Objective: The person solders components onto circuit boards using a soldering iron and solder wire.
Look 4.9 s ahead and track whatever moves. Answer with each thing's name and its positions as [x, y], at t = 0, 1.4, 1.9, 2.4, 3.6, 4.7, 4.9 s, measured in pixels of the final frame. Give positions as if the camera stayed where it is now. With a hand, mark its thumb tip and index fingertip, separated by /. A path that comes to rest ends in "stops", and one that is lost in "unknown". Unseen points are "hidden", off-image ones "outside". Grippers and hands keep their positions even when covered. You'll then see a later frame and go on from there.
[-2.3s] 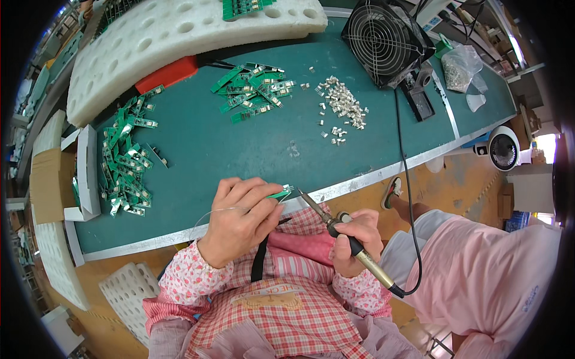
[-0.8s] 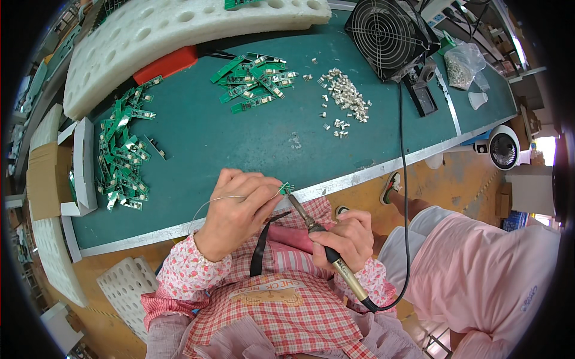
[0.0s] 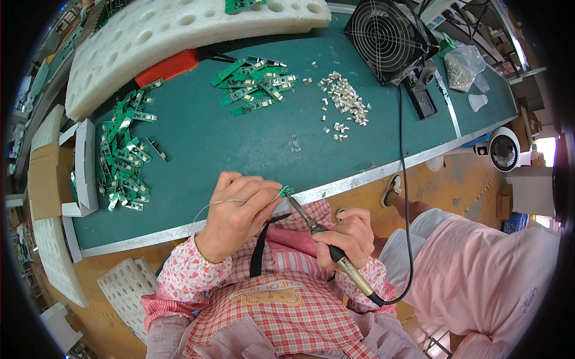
soldering iron: [334, 250] [365, 236] [350, 230] [323, 211] [305, 226] [298, 231] [313, 230]
thin solder wire: [225, 201] [156, 95] [167, 159] [193, 179] [198, 185] [192, 168] [192, 168]
narrow green circuit board: [156, 149] [156, 149] [222, 165] [247, 169] [249, 162] stops
left hand: [276, 199]/[277, 195] [163, 108]/[163, 114] [213, 167]/[216, 160] [242, 182]/[235, 165] [242, 188]/[235, 188] [239, 177]/[240, 173] [239, 176]/[240, 172]
right hand: [318, 236]/[316, 234] [352, 229]/[355, 218] [323, 221]/[331, 206] [299, 204]/[303, 190] [288, 219]/[295, 213] [285, 223]/[290, 218] [297, 224]/[305, 218]

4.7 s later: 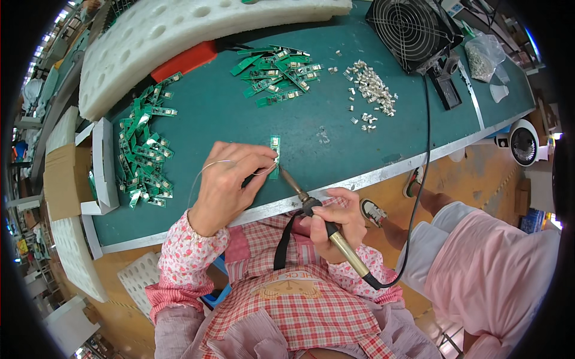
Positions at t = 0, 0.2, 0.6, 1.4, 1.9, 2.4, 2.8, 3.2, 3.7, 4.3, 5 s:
soldering iron: [327, 224] [342, 224] [362, 230] [319, 219] [304, 225] [296, 231] [329, 226] [368, 184] [364, 131] [360, 151] [365, 158]
thin solder wire: [217, 162] [216, 161] [229, 131] [210, 162] [212, 165] [206, 162] [206, 162] [193, 182] [213, 167] [222, 157] [225, 147]
narrow green circuit board: [274, 156] [275, 156] [273, 159] [261, 162] [260, 161] [262, 160] [262, 159] [255, 166] [271, 174] [263, 176] [269, 159]
left hand: [265, 169]/[267, 165] [266, 169]/[267, 165] [261, 163]/[272, 146] [252, 173]/[245, 169] [253, 172]/[249, 166] [252, 173]/[257, 158] [252, 173]/[257, 158] [239, 175]/[233, 171] [262, 174]/[271, 164] [266, 183]/[264, 171] [283, 165]/[278, 152]
right hand: [313, 217]/[319, 211] [325, 217]/[334, 212] [350, 216]/[357, 212] [296, 214]/[308, 204] [284, 217]/[297, 207] [280, 221]/[290, 213] [310, 217]/[323, 208] [353, 180]/[358, 167] [359, 137]/[355, 119] [346, 151]/[349, 138] [352, 152]/[355, 144]

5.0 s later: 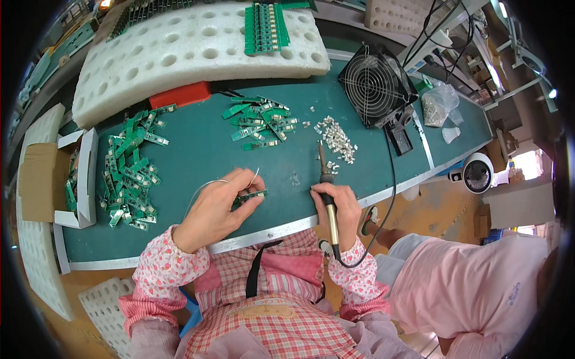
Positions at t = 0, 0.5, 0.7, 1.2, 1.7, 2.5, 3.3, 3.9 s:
soldering iron: [328, 197] [318, 196] [304, 201] [316, 188] [309, 181] [310, 207] [302, 221] [301, 229]
thin solder wire: [212, 181] [219, 181] [218, 181] [219, 185] [222, 189] [217, 188] [214, 193] [213, 203]
narrow green circuit board: [251, 196] [263, 198] [261, 198] [264, 198] [268, 207] [263, 201] [264, 209] [270, 220]
tiny silver connector: hidden hidden hidden [284, 201] [286, 212] [280, 205] [277, 213] [277, 221]
left hand: [261, 202]/[257, 190] [274, 201]/[272, 190] [274, 201]/[272, 189] [276, 204]/[280, 193] [277, 220]/[282, 207] [273, 212]/[274, 199] [272, 218]/[272, 207] [268, 226]/[271, 218]
right hand: [316, 193]/[320, 186] [293, 193]/[305, 183] [283, 196]/[293, 188] [289, 204]/[303, 180] [289, 214]/[292, 171] [287, 207]/[304, 196] [281, 219]/[296, 213] [281, 229]/[290, 224]

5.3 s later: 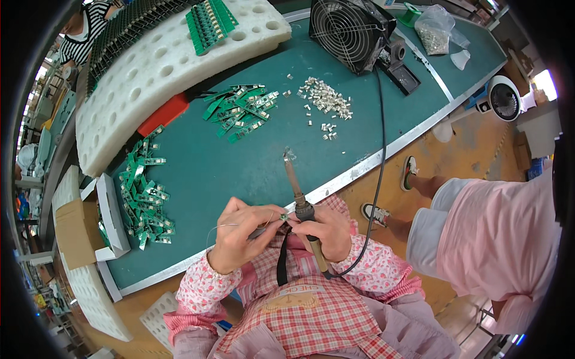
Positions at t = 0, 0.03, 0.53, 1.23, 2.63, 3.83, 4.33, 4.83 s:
soldering iron: [307, 220] [307, 220] [314, 204] [326, 197] [349, 247] [344, 247] [361, 215] [357, 201]
thin solder wire: [223, 224] [223, 225] [226, 218] [209, 225] [225, 219] [226, 217] stops
narrow green circuit board: [280, 218] [280, 218] [269, 193] [274, 193] stops
left hand: [278, 222]/[276, 217] [278, 222]/[277, 217] [273, 216]/[281, 207] [262, 229]/[254, 234] [273, 222]/[260, 233] [275, 220]/[263, 231] stops
right hand: [295, 231]/[292, 223] [295, 231]/[293, 223] [299, 208]/[303, 199] [299, 212]/[305, 202] [337, 244]/[338, 236] [331, 244]/[328, 242] [350, 216]/[349, 206] [345, 205]/[342, 197]

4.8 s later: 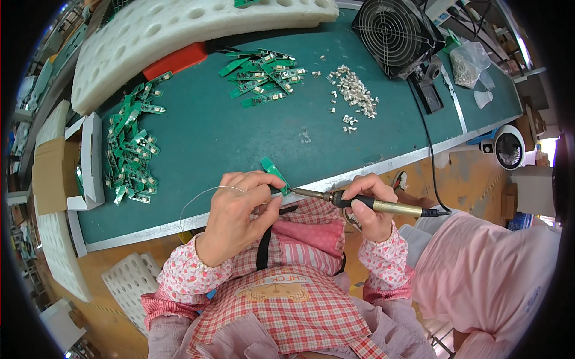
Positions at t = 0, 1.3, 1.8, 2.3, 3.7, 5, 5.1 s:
soldering iron: [361, 202] [316, 252] [299, 262] [317, 222] [342, 199] [338, 208] [335, 206]
thin solder wire: [223, 187] [226, 182] [226, 180] [232, 207] [243, 115] [134, 110] [169, 115]
narrow green circuit board: [275, 176] [277, 175] [277, 175] [277, 175] [264, 129] hidden hidden
narrow green circuit board: [150, 108] [150, 108] [150, 108] [150, 108] [150, 108] [168, 105] [202, 117]
left hand: [274, 202]/[258, 212] [275, 200]/[258, 206] [275, 198]/[260, 204] [280, 227]/[264, 226] [254, 131]/[262, 126] [165, 114]/[169, 98] [202, 131]/[206, 110]
right hand: [350, 202]/[346, 193] [308, 246]/[307, 240] [293, 252]/[293, 246] [301, 234]/[295, 218] [323, 199]/[328, 187] [319, 209]/[321, 199] [317, 207]/[319, 195]

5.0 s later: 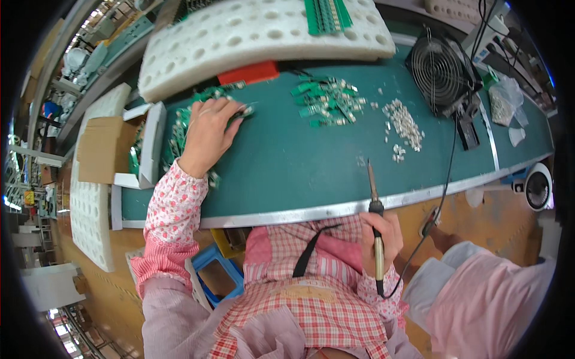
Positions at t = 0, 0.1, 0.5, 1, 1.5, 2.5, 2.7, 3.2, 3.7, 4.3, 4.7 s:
soldering iron: [377, 224] [375, 222] [372, 228] [356, 219] [350, 222] [346, 228] [348, 228] [356, 234] [368, 233] [336, 218] [337, 218]
thin solder wire: [207, 110] [240, 121] [246, 173] [241, 184] [240, 191] [247, 178] [246, 178] [248, 176] [246, 156] [239, 169] [240, 170]
narrow green circuit board: [241, 112] [270, 129] [299, 170] [298, 170] [298, 171] [297, 172] [296, 172] [297, 171] [289, 168] [292, 171] [294, 172]
left hand: [235, 120]/[242, 107] [268, 142]/[274, 124] [290, 174]/[283, 166] [287, 189]/[278, 196] [289, 195]/[279, 203] [287, 185]/[292, 178] [287, 184]/[292, 178] [286, 185]/[293, 176] [288, 175]/[285, 164] [279, 178]/[274, 181] [281, 183]/[276, 185]
right hand: [361, 224]/[365, 214] [359, 222]/[363, 211] [356, 226]/[362, 213] [343, 212]/[350, 206] [337, 218]/[342, 212] [330, 224]/[334, 219] [339, 224]/[344, 216] [343, 230]/[348, 225] [356, 228]/[364, 221] [321, 215]/[327, 207] [321, 215]/[328, 206]

